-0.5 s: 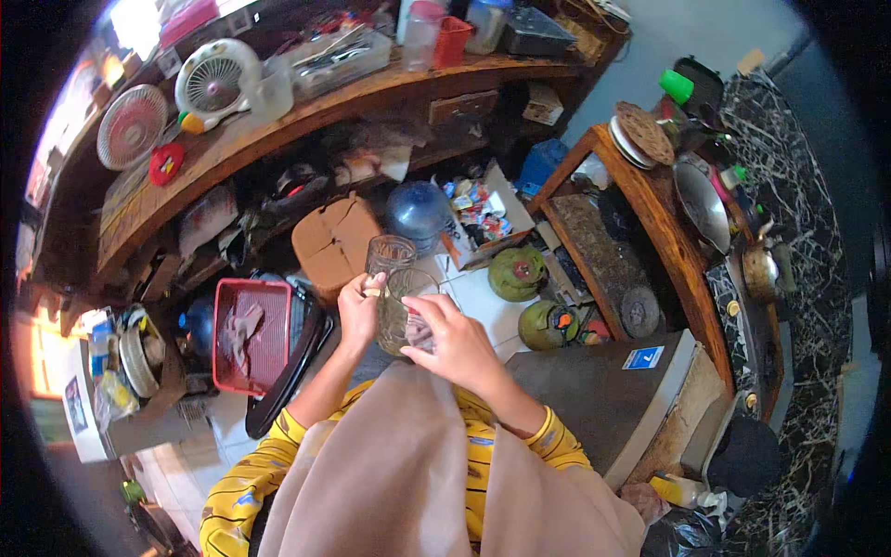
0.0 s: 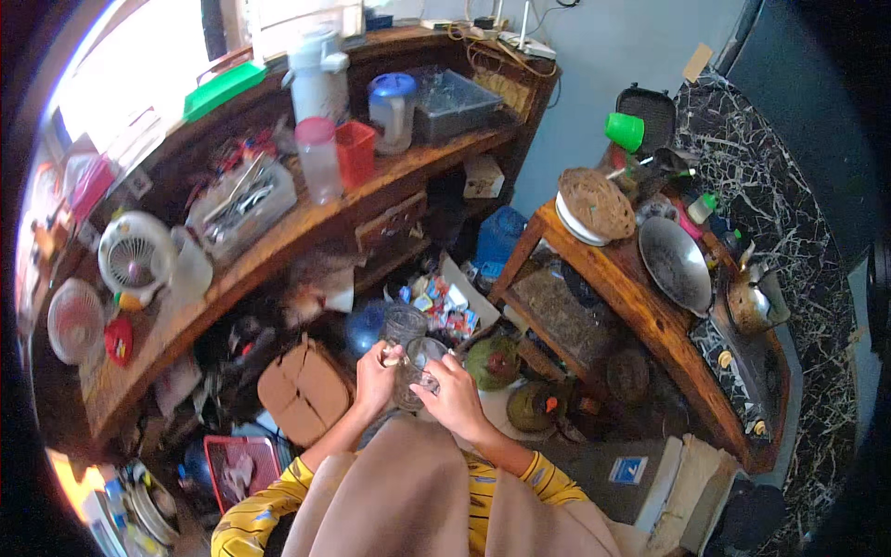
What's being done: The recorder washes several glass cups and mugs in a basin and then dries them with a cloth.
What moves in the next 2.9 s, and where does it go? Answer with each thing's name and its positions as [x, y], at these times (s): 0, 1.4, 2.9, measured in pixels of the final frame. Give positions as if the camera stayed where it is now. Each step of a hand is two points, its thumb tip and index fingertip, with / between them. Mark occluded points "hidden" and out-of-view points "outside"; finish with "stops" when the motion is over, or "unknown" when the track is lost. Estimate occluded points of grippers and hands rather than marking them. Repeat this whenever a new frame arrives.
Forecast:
clear patterned glass mug: [404, 330] [410, 95] [419, 103]
clear glass mug: [419, 372] [443, 103] [449, 115]
red and white cloth: [432, 379] [468, 94] [480, 131]
left hand: [400, 347]/[389, 363] [412, 96]/[421, 109] [437, 104]/[419, 119]
right hand: [417, 386]/[430, 376] [460, 107]/[459, 103] [488, 119]/[490, 117]

